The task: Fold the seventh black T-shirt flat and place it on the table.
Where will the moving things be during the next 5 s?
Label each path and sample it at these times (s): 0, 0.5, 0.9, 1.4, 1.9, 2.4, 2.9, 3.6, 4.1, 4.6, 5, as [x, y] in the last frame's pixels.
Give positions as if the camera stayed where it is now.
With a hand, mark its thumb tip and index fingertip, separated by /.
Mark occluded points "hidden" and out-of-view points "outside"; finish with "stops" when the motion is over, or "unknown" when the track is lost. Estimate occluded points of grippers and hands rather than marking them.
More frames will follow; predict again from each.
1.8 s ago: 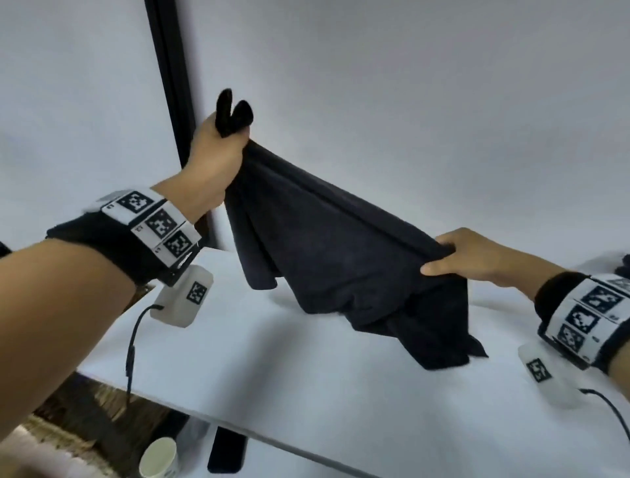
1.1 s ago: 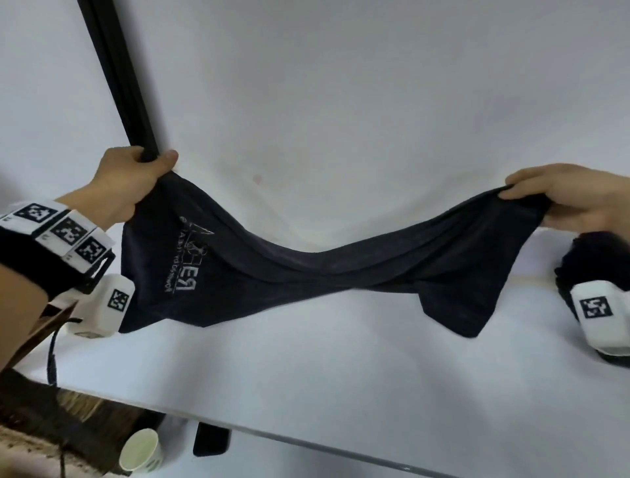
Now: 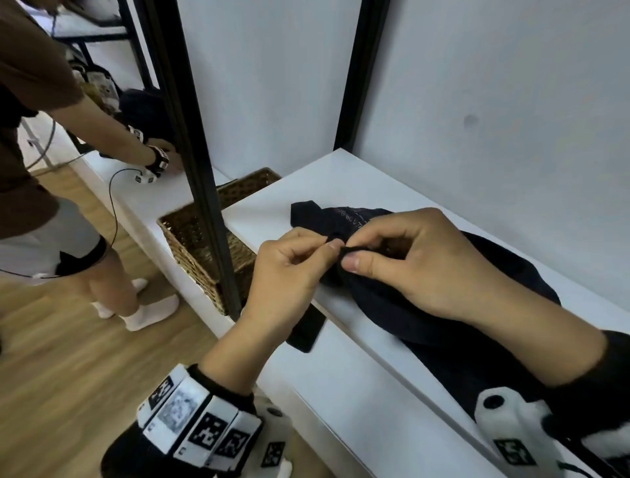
black cloth with white logo: [413, 310] [416, 323] [425, 332] [425, 317] [429, 316] [423, 314] [442, 317] [507, 307] outside outside outside
left hand: [336, 246]/[344, 250] [334, 262]/[346, 257] [353, 270]/[353, 262] [328, 278]/[336, 245] [300, 258]/[300, 256] [279, 277]/[281, 272] [305, 250]/[306, 251] [400, 167]/[403, 169] outside outside outside
right hand: [342, 262]/[344, 259] [343, 270]/[363, 264] [356, 272]/[345, 258] [441, 264]/[442, 235] [538, 256]/[535, 252] [473, 279]/[480, 262] [518, 310]/[528, 303] outside outside outside outside

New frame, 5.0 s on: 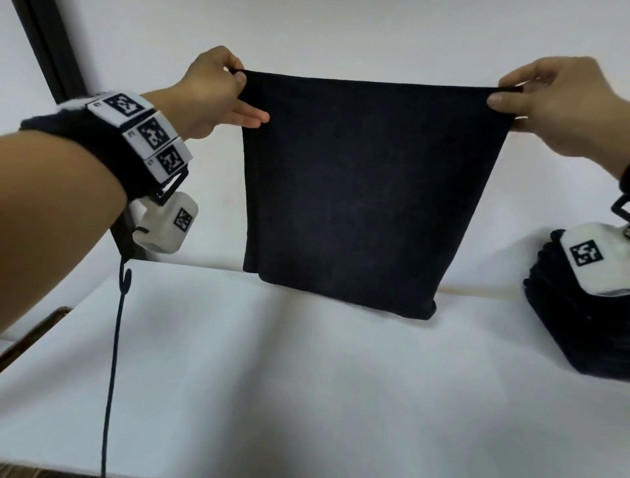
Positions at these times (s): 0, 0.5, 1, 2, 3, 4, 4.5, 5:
black cloth with white logo: [364, 192] [362, 234] [307, 386] [278, 267] [347, 231] [349, 191] [357, 253] [352, 375]
left hand: [237, 78]/[245, 71] [220, 194]/[219, 192] [194, 403]/[223, 371] [241, 160]/[233, 161] [208, 113]/[206, 110] [229, 73]/[230, 71] [212, 235]/[213, 236] [210, 338]/[208, 342]
right hand: [489, 101]/[502, 91] [506, 200]/[513, 193] [393, 419]/[396, 406] [418, 289]/[432, 299] [496, 161]/[528, 150] [506, 103]/[524, 101] unknown

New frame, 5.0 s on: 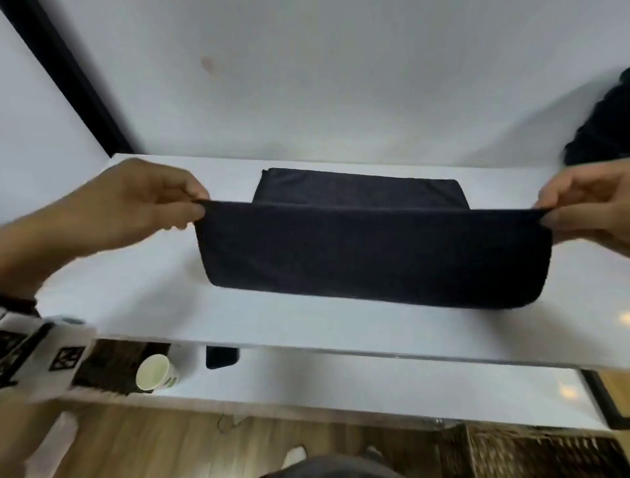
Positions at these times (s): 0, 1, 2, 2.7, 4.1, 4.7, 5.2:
black cloth with white logo: [369, 241] [378, 272] [393, 234] [379, 241] outside outside outside
left hand: [211, 215]/[209, 218] [311, 204]/[331, 201] [328, 182]/[329, 190] [344, 241]/[327, 190] outside outside outside
right hand: [547, 230]/[550, 214] [373, 471]/[345, 434] [441, 189]/[439, 182] [416, 233]/[430, 236] outside outside outside

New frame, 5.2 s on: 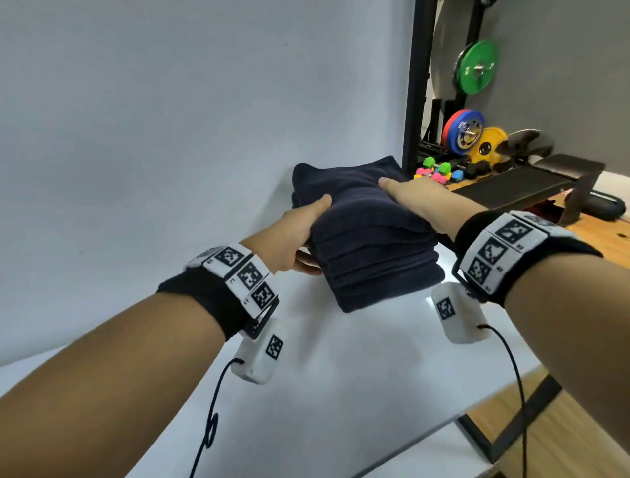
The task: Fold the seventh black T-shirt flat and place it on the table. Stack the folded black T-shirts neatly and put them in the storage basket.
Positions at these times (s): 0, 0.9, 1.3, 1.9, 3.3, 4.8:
black cloth with white logo: [359, 195] [360, 180] [364, 165] [454, 182] outside hidden
left hand: [336, 194]/[334, 224] [322, 178]/[308, 190] [325, 165]/[322, 168] [447, 139]/[444, 139] outside [316, 229]/[318, 246]
right hand: [383, 178]/[409, 192] [382, 162]/[411, 161] [384, 145]/[406, 152] [480, 166]/[458, 193] outside [419, 195]/[429, 207]

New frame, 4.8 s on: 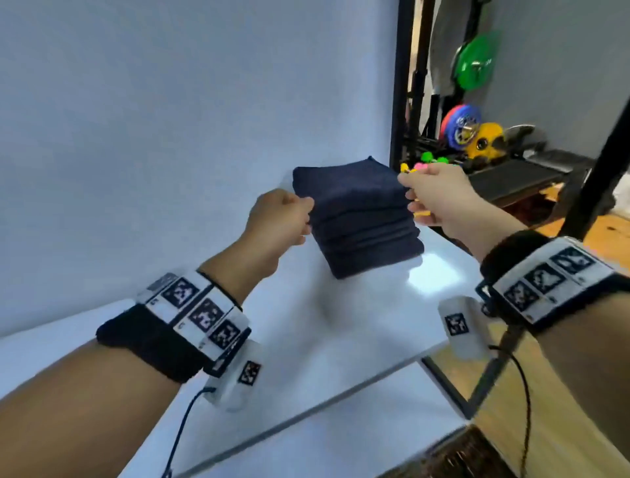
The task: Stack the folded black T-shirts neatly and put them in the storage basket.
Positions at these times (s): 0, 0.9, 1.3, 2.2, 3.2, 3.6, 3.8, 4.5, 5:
folded black cloth: [349, 185] [398, 244] outside outside hidden hidden hidden hidden hidden
folded black cloth: [362, 217] [362, 217] [362, 217] hidden [356, 200] [366, 199] [429, 271] outside outside
left hand: [312, 200]/[313, 214] [356, 235]/[361, 226] outside/[534, 464] outside [329, 203]/[325, 208] [332, 196]/[343, 180] [380, 286]/[416, 252] outside outside
right hand: [396, 175]/[403, 184] [455, 257]/[436, 257] outside outside [395, 190]/[407, 193] [416, 193]/[412, 201] [477, 257]/[459, 271] outside outside

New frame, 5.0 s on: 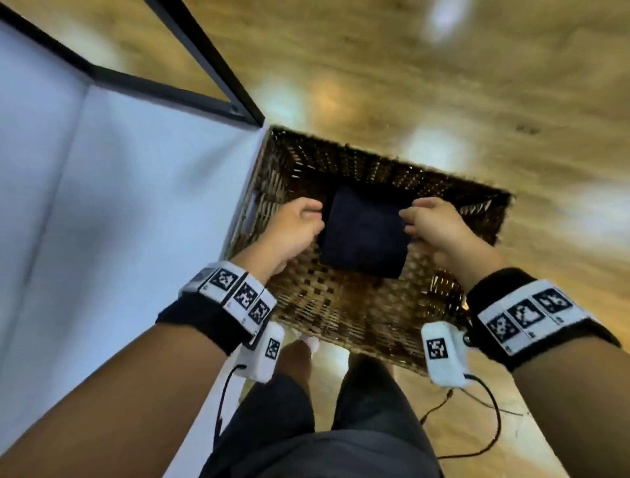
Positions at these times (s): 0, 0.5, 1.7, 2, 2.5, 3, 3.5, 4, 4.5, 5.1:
folded black cloth: hidden hidden [316, 124] [378, 228] [370, 242] [370, 242] [370, 242] [370, 242] hidden hidden
folded black cloth: hidden hidden outside outside outside outside outside [166, 18] [374, 227] hidden

